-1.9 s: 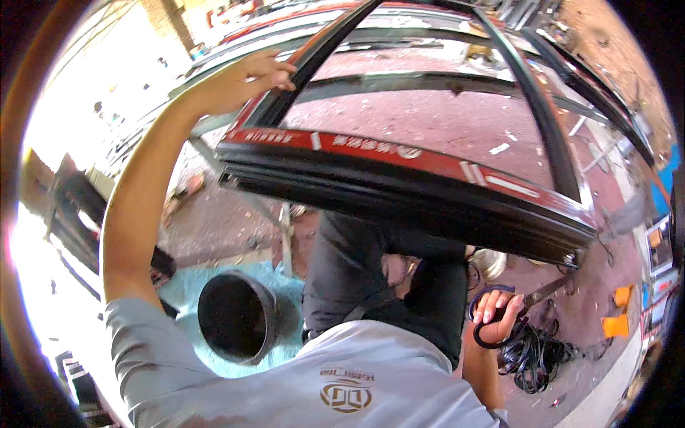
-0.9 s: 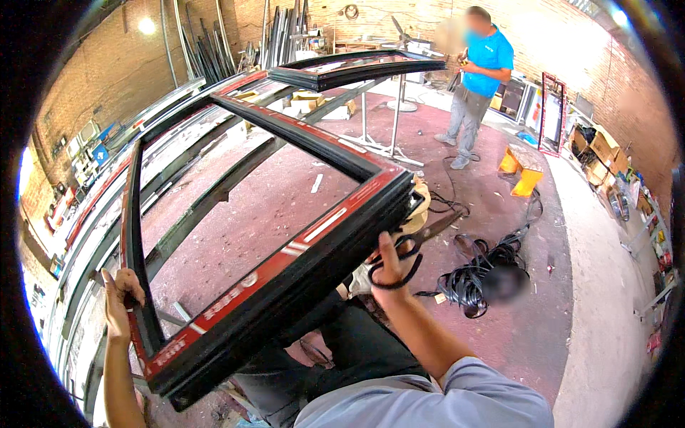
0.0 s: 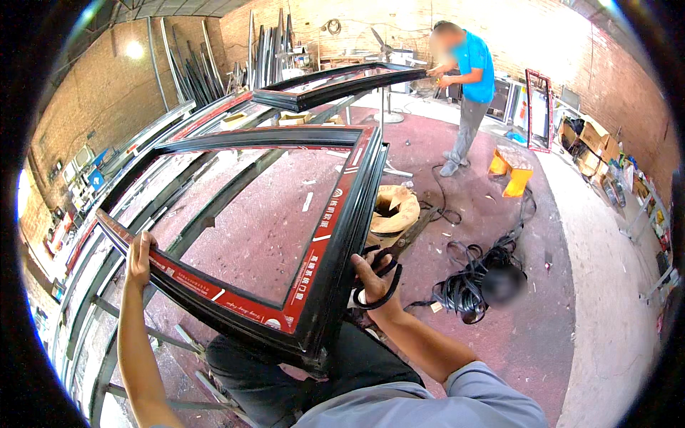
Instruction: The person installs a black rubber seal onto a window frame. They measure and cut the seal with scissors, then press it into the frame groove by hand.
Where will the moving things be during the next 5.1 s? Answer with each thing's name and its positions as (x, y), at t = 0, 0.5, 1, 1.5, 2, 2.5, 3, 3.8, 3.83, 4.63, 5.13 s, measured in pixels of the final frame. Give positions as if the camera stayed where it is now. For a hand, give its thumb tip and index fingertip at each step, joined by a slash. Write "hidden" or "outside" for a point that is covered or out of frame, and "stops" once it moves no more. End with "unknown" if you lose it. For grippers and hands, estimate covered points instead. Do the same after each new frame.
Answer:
black window frame with red tape: (252, 219) (257, 238) (205, 246) (203, 239) (191, 231) (176, 229) (181, 225) (163, 253) stops
large scissors with dark handles: (394, 262) (426, 231) (398, 162) (404, 246) (362, 173) (270, 192) (256, 168) (336, 304) (333, 307) (304, 321) (317, 307)
left hand: (144, 232)/(151, 249) (159, 254)/(160, 274) (193, 264)/(183, 281) (144, 318)/(118, 308) (184, 276)/(149, 283) (162, 283)/(135, 293) (142, 305)/(117, 317) outside outside outside (217, 396)/(215, 396)
right hand: (357, 256)/(364, 268) (404, 244)/(408, 250) (397, 178)/(399, 188) (382, 234)/(383, 247) (338, 171)/(351, 177) (253, 198)/(268, 188) (249, 185)/(266, 174) (322, 315)/(327, 319) (320, 317)/(325, 321) (290, 317)/(296, 326) (307, 314)/(319, 313)

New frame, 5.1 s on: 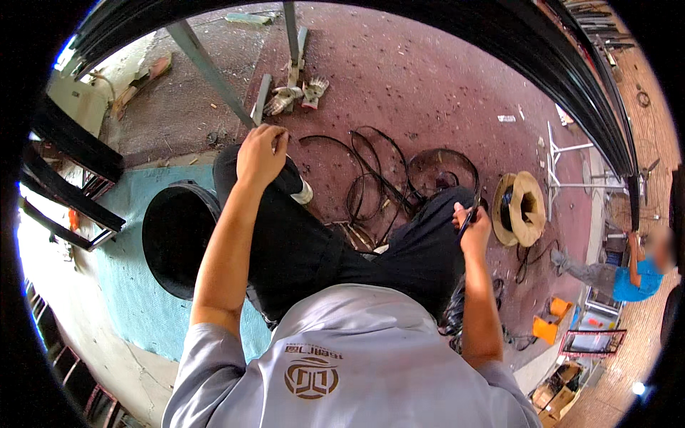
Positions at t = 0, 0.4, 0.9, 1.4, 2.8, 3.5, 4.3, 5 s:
large scissors with dark handles: (471, 214) (427, 191) (402, 205) (395, 200) (472, 195) (535, 217) (567, 260) (521, 199)
long black rubber seal strip: (369, 182) (369, 182) (369, 182) (386, 179) (430, 186) (511, 186) (506, 165) (385, 205)
left hand: (285, 135)/(282, 131) (318, 144)/(312, 144) (315, 152)/(303, 156) (325, 162)/(314, 163) (383, 156)/(385, 169) (433, 141)/(424, 121) (357, 84)/(367, 68) (347, 193)/(328, 183)
right hand: (459, 204)/(462, 216) (420, 194)/(425, 200) (396, 202)/(397, 217) (385, 197)/(386, 201) (451, 205)/(456, 211) (518, 215)/(520, 211) (569, 242)/(566, 234) (512, 184)/(512, 190)

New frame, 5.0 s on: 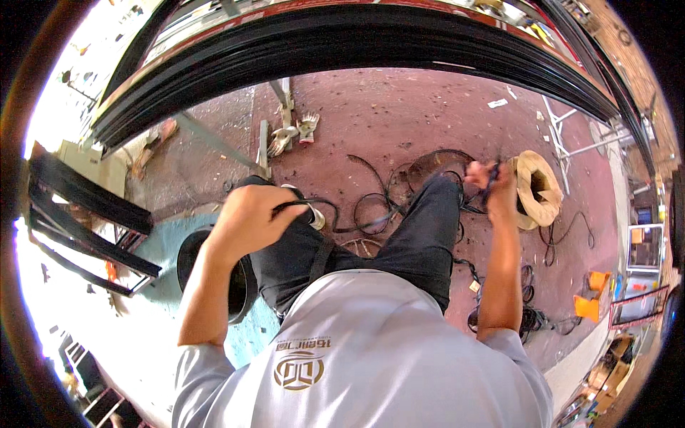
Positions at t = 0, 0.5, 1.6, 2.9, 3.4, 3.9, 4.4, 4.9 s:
large scissors with dark handles: (493, 177) (393, 199) (394, 201) (382, 205) (379, 207) (373, 219) (369, 230) (363, 230)
long black rubber seal strip: (326, 212) (345, 210) (261, 195) (275, 198) (286, 197) (308, 215) (314, 220) (312, 222)
left hand: (302, 210)/(290, 205) (326, 217)/(321, 212) (249, 184)/(257, 174) (263, 182)/(260, 176) (276, 189)/(272, 192) (300, 194)/(301, 198) (310, 198)/(308, 203) (305, 198)/(308, 206)
right hand: (479, 164)/(483, 171) (372, 220)/(380, 207) (381, 211)/(391, 210) (383, 230)/(374, 230) (377, 232)/(371, 239) (368, 246)/(381, 252) (362, 252)/(386, 259) (358, 249)/(387, 261)

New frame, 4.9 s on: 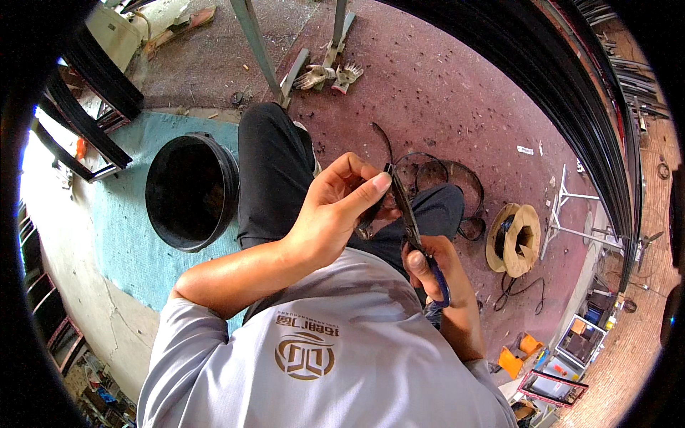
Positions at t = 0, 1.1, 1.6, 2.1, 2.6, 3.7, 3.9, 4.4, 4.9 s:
large scissors with dark handles: (413, 233) (411, 236) (408, 242) (405, 244) stops
long black rubber seal strip: (372, 203) (374, 206) (373, 210) (369, 214) stops
left hand: (379, 173)/(375, 183) (384, 184)/(377, 191) (386, 187)/(377, 192) (380, 189)/(374, 194) (379, 189)/(373, 195) (383, 191)/(372, 194) stops
right hand: (411, 257)/(415, 271) (413, 260)/(409, 274) (409, 265)/(403, 277) (404, 266)/(404, 280) (413, 273)/(403, 283) (414, 272)/(405, 288) (414, 272)/(404, 287) (419, 270)/(401, 289) (412, 271)/(397, 285)

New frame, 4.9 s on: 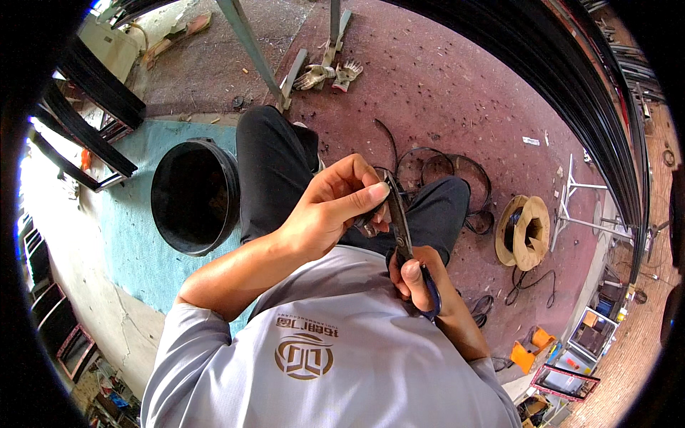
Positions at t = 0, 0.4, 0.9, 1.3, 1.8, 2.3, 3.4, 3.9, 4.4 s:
large scissors with dark handles: (405, 244) (411, 238) (419, 237) (415, 234) (419, 232) (414, 187) (527, 131) (514, 125) (405, 95)
long black rubber seal strip: (369, 214) (371, 214) (368, 200) (370, 205) (375, 202) (351, 179) (382, 183) (387, 138) (302, 61)
left hand: (381, 187)/(368, 191) (382, 186)/(374, 189) (358, 181)/(369, 189) (365, 196)/(374, 179) (368, 174)/(364, 163) (349, 169)/(341, 177) (389, 164)/(388, 164) (390, 132)/(383, 139) (357, 118)/(388, 113)
right hand: (411, 268)/(399, 282) (419, 266)/(398, 279) (399, 262)/(396, 270) (371, 254)/(378, 247) (376, 245)/(379, 239) (391, 192)/(400, 193) (483, 136)/(489, 135) (397, 147)/(396, 142) (186, 5)/outside

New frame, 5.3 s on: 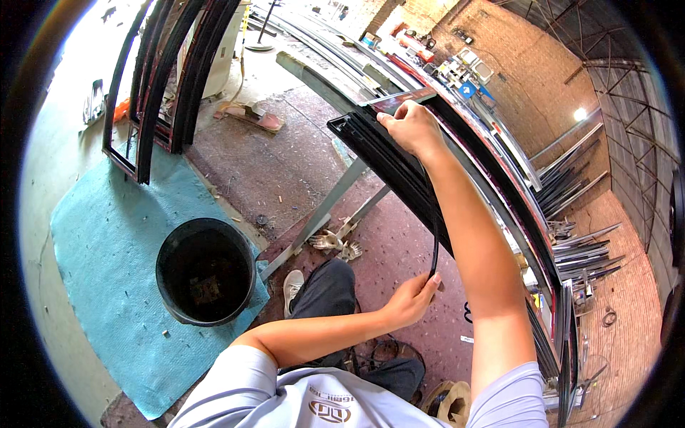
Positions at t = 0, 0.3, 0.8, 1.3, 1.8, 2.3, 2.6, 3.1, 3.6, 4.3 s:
long black rubber seal strip: (436, 241) (439, 241) (434, 241) (433, 241) (434, 242) (448, 247) (451, 248) (449, 220) (451, 214) (460, 227)
left hand: (437, 275)/(436, 293) (440, 273)/(438, 291) (439, 275)/(441, 292) (439, 274)/(442, 292) (439, 274)/(443, 291) (452, 267)/(455, 286) (456, 266)/(459, 282) (487, 271)/(489, 265) (498, 256)/(498, 249) (504, 266)/(504, 255)
right hand: (381, 116)/(398, 120) (376, 115)/(398, 110) (371, 111)/(394, 120) (367, 109)/(396, 123) (366, 107)/(396, 119) (372, 111)/(395, 122) (374, 113)/(396, 127) (376, 119)/(394, 131) (380, 128)/(398, 139) (393, 137)/(413, 151)

